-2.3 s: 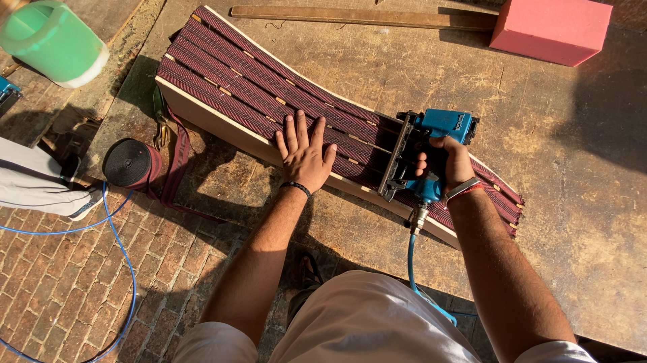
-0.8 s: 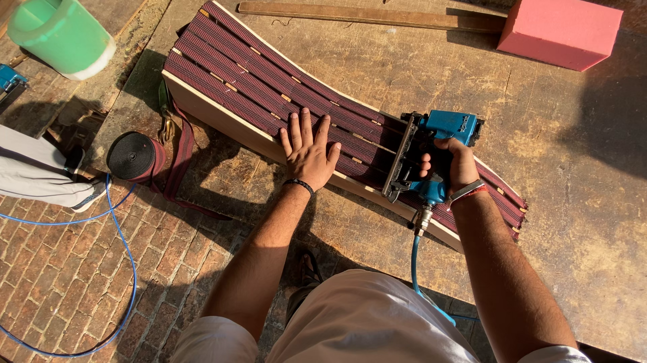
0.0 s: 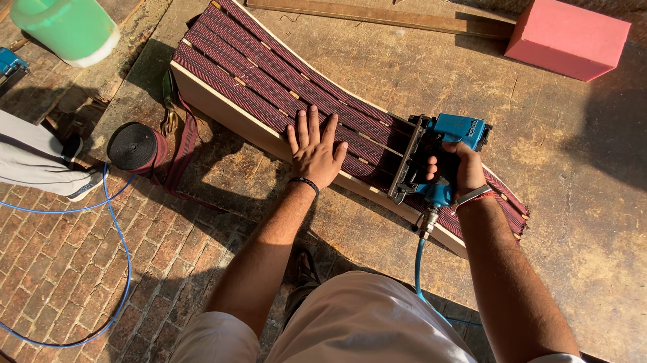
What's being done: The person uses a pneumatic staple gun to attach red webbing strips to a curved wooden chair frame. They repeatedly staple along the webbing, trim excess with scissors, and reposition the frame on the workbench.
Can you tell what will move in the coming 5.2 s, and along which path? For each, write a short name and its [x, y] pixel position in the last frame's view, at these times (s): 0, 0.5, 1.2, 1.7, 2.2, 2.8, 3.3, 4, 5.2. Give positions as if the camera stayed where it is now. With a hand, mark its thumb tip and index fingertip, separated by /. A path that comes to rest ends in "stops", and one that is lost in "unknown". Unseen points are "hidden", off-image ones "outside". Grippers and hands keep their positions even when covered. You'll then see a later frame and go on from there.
blue pneumatic staple gun: [442, 156] [442, 156] [441, 157] [441, 156] [442, 155] [423, 127] [423, 133] [413, 142] [416, 211]
curved wooden chair frame with red webbing: [327, 126] [327, 126] [326, 126] [325, 126] [327, 125] [329, 128] [329, 128] [325, 126] [353, 138]
left hand: [345, 142]/[334, 113] [344, 143]/[333, 114] [344, 143]/[333, 114] [344, 143]/[333, 113] [344, 141]/[333, 112] [354, 140]/[346, 112] [356, 140]/[348, 110] [354, 137]/[347, 106] [379, 222]/[384, 174]
right hand: [446, 145]/[438, 146] [446, 146]/[438, 145] [446, 145]/[437, 145] [445, 145]/[433, 148] [444, 143]/[436, 144] [410, 148]/[423, 156] [412, 153]/[425, 162] [406, 164]/[427, 176] [412, 215]/[398, 199]

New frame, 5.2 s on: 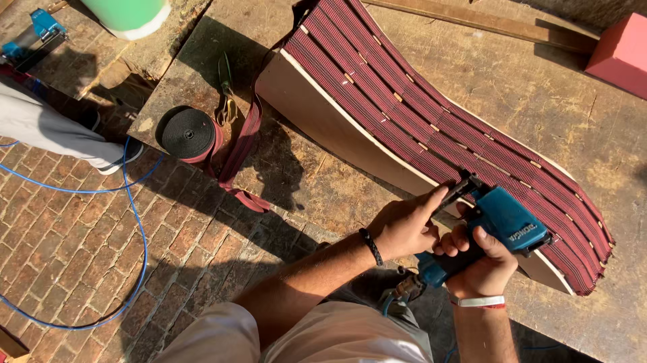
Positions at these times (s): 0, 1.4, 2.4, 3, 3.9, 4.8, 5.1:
blue pneumatic staple gun: [485, 227] [305, 121] [277, 145] [256, 132] [276, 199] [430, 336] [502, 261]
curved wooden chair frame with red webbing: [420, 141] [420, 141] [420, 141] [420, 141] [420, 141] [420, 141] [402, 149]
strip of staples: hidden hidden hidden [179, 15] [285, 160] hidden hidden
left hand: [432, 232]/[446, 184] [211, 90]/[218, 85] [198, 58]/[200, 59] [168, 20]/[169, 18] [262, 161]/[277, 160] [414, 257]/[390, 284] [446, 217]/[472, 179]
right hand: [483, 231]/[462, 211] [315, 119]/[310, 107] [281, 149]/[282, 140] [262, 130]/[264, 124] [268, 215]/[283, 187] [395, 335]/[432, 301] [467, 274]/[483, 282]

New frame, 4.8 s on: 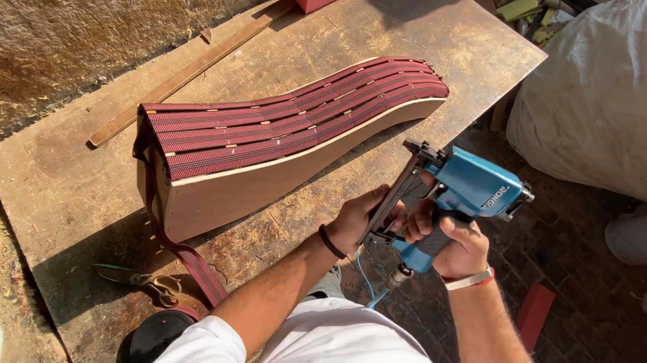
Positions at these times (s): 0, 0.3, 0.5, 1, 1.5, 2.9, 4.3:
blue pneumatic staple gun: [450, 197] [411, 130] [388, 123] [357, 123] [397, 85] [397, 108] [384, 112]
curved wooden chair frame with red webbing: [283, 141] [289, 153] [291, 159] [274, 157] [264, 169] [273, 171] [245, 180]
left hand: [385, 185]/[398, 214] [360, 151]/[341, 119] [347, 165]/[338, 135] [321, 167]/[320, 143] [357, 140]/[333, 120] [348, 138]/[336, 122] [344, 134]/[338, 120]
right hand: [441, 221]/[425, 185] [411, 156]/[420, 149] [395, 145]/[398, 136] [374, 136]/[372, 127] [404, 101]/[412, 98] [407, 126]/[403, 113] [398, 124]/[396, 119]

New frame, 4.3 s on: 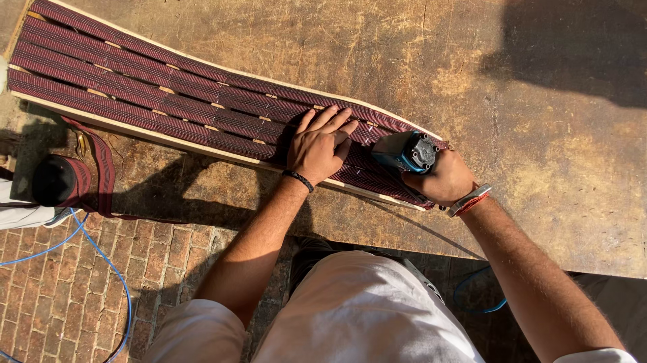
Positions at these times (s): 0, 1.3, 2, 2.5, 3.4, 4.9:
blue pneumatic staple gun: [409, 154] [439, 172] [436, 189] [436, 209] [434, 221] [491, 168]
curved wooden chair frame with red webbing: [222, 111] [227, 116] [227, 116] [229, 117] [237, 117] [318, 99]
left hand: [347, 142]/[355, 124] [373, 158]/[381, 145] [372, 154]/[379, 141] [371, 152]/[378, 139] [371, 151]/[376, 136] [222, 210]/[219, 196]
right hand: [408, 178]/[418, 171] [433, 194]/[449, 196] [427, 208]/[437, 198] [423, 227]/[436, 218] [423, 234]/[438, 222] [296, 116]/[326, 76]

